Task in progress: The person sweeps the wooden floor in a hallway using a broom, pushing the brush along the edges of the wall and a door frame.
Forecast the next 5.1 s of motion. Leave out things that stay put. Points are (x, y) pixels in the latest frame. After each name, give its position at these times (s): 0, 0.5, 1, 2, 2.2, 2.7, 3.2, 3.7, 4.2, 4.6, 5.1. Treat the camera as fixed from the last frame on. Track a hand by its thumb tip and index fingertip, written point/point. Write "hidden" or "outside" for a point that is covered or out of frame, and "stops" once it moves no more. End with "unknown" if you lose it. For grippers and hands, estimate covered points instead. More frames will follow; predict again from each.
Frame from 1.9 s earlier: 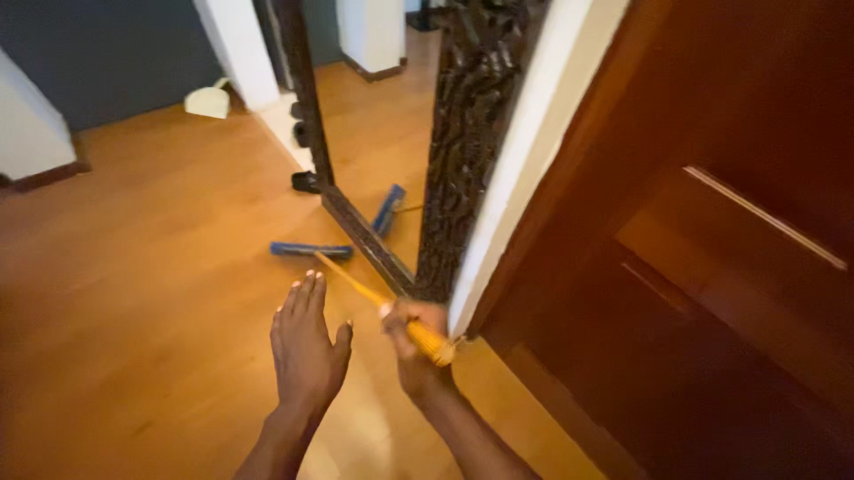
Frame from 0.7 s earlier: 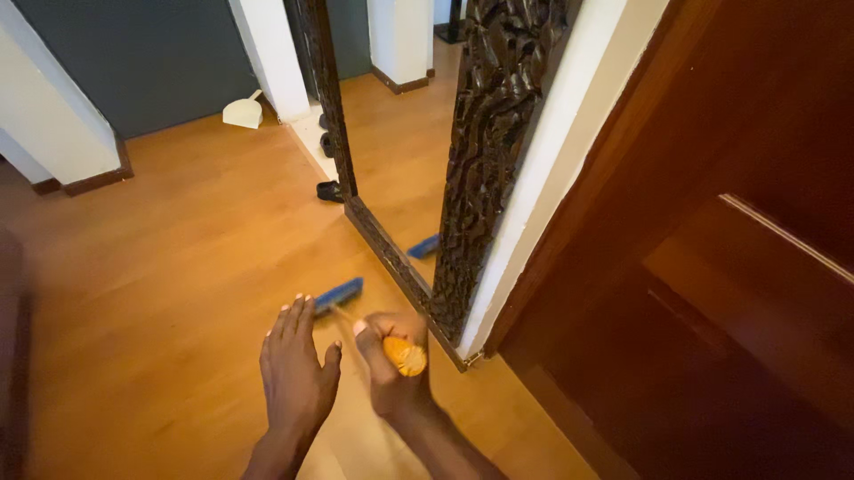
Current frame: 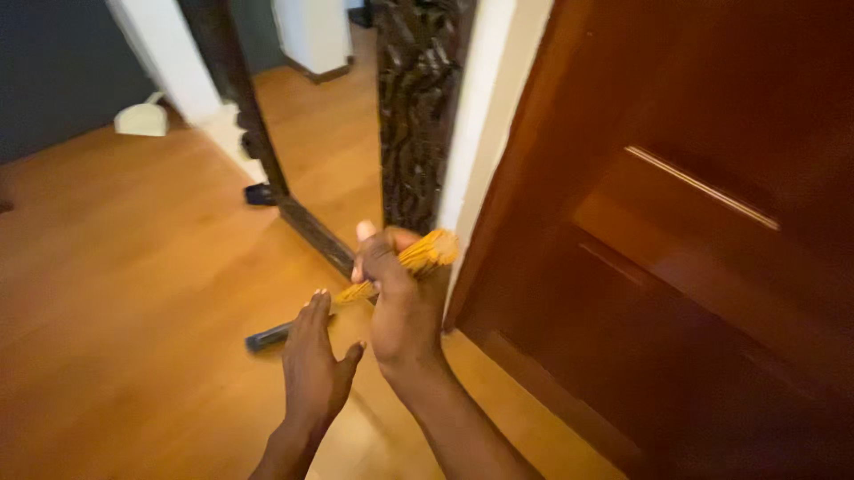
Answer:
blue broom with wooden handle: (352, 293) (469, 328) (648, 383) outside outside outside outside (788, 471) (760, 417) (647, 367) (657, 369)
left hand: (360, 342)/(323, 289) (469, 331)/(457, 336) (671, 421)/(639, 401) outside outside outside outside outside/(744, 478) (775, 454)/(719, 443) (650, 390)/(644, 384) (671, 402)/(655, 398)
right hand: (369, 225)/(369, 270) (625, 216)/(615, 278) outside/(826, 407) outside outside outside outside outside outside (805, 327)/(790, 359) outside

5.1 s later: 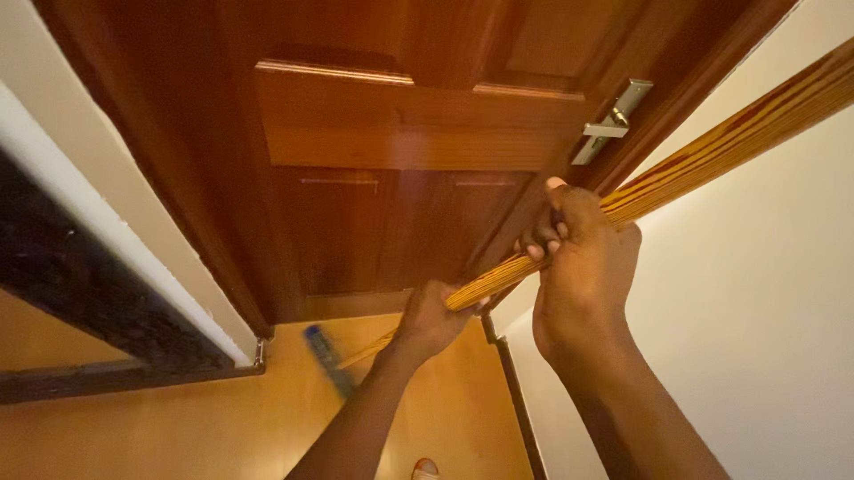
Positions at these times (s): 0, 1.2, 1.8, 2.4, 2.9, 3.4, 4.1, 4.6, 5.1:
blue broom with wooden handle: (462, 299) (562, 349) (726, 359) (600, 376) (590, 348) (486, 352) (502, 359) (520, 353) (459, 380)
left hand: (484, 302)/(473, 304) (582, 347)/(543, 364) (711, 355)/(665, 367) (583, 371)/(572, 370) (583, 353)/(569, 357) (485, 353)/(476, 354) (503, 364)/(494, 360) (526, 357)/(518, 346) (459, 383)/(450, 383)
right hand: (558, 185)/(568, 225) (684, 238)/(685, 271) outside (737, 322)/(753, 356) (701, 267)/(710, 299) (560, 257)/(570, 292) (610, 275)/(608, 290) (653, 257)/(653, 280) (546, 299)/(540, 305)

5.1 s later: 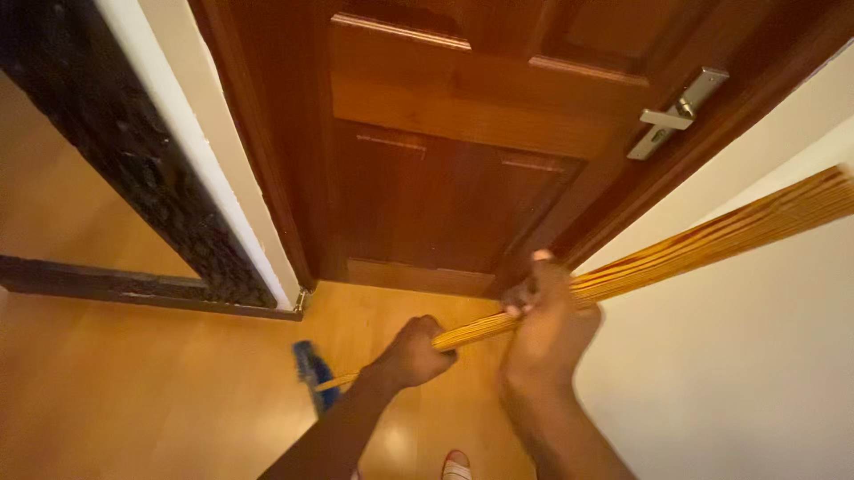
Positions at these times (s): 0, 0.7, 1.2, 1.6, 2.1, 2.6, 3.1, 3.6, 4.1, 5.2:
blue broom with wooden handle: (448, 340) (507, 325) (394, 348) (507, 336) (385, 353) (597, 342) (653, 365) (507, 357) (561, 323) (519, 325)
left hand: (451, 352)/(443, 351) (514, 342)/(503, 328) (393, 357)/(386, 354) (518, 354)/(508, 345) (388, 360)/(378, 357) (597, 355)/(582, 359) (639, 381)/(622, 384) (497, 363)/(488, 354) (558, 335)/(545, 338) (522, 343)/(515, 340)
right hand: (542, 259)/(535, 265) (612, 217)/(622, 257) (501, 281)/(503, 312) (627, 221)/(625, 251) (493, 281)/(498, 312) (766, 245)/(771, 296) (814, 297)/(819, 335) (645, 307)/(650, 340) (699, 226)/(708, 253) (644, 232)/(643, 261)

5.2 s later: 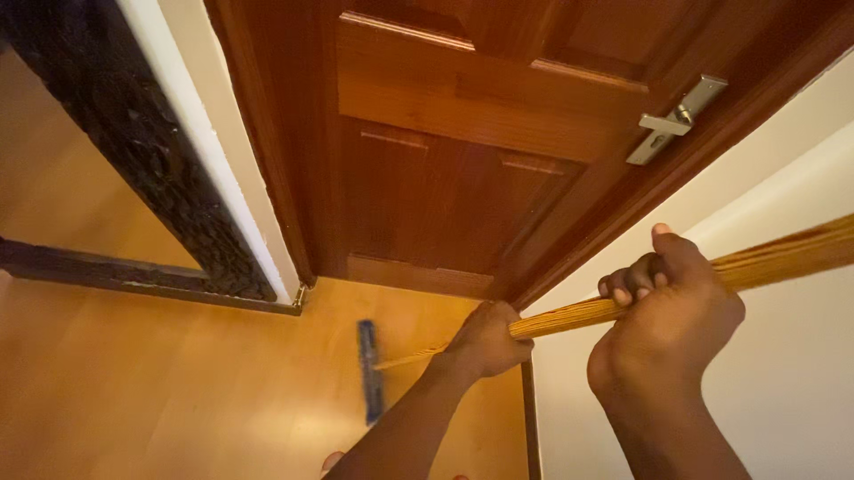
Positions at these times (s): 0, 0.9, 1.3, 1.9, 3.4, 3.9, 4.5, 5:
blue broom with wooden handle: (523, 328) (446, 339) (418, 330) (415, 338) (461, 443) outside outside outside
left hand: (525, 346)/(518, 342) (453, 351)/(446, 352) (429, 343)/(421, 335) (424, 349)/(418, 351) (469, 434)/(461, 433) outside outside outside
right hand: (663, 232)/(662, 264) (581, 249)/(575, 253) (509, 230)/(519, 253) (543, 242)/(538, 263) (560, 374)/(571, 408) (362, 479)/outside outside outside

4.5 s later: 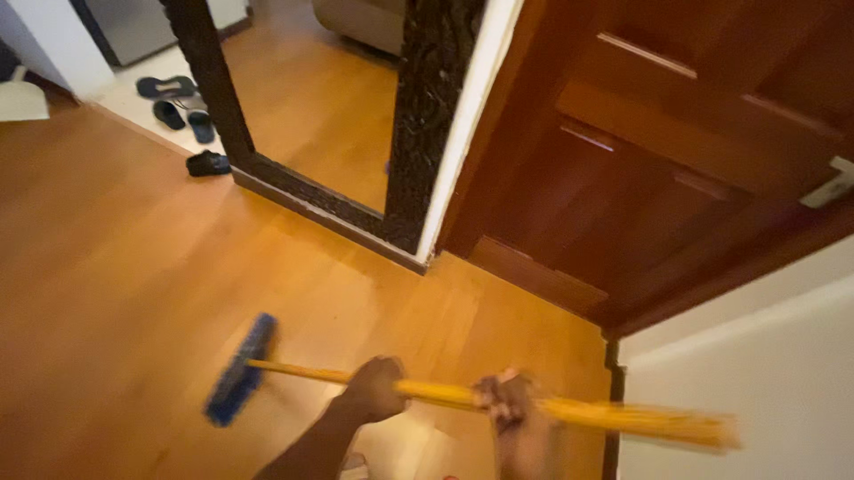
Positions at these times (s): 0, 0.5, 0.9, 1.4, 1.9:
blue broom with wooden handle: (411, 388) (392, 389) (381, 392) (374, 386) (325, 369)
left hand: (405, 399)/(399, 384) (404, 384)/(397, 385) (391, 384)/(386, 369) (394, 371)/(382, 373) (348, 365)/(330, 365)
right hand: (510, 367)/(506, 378) (613, 333)/(618, 393) (537, 370)/(542, 410) (612, 351)/(621, 399) (438, 361)/(456, 395)

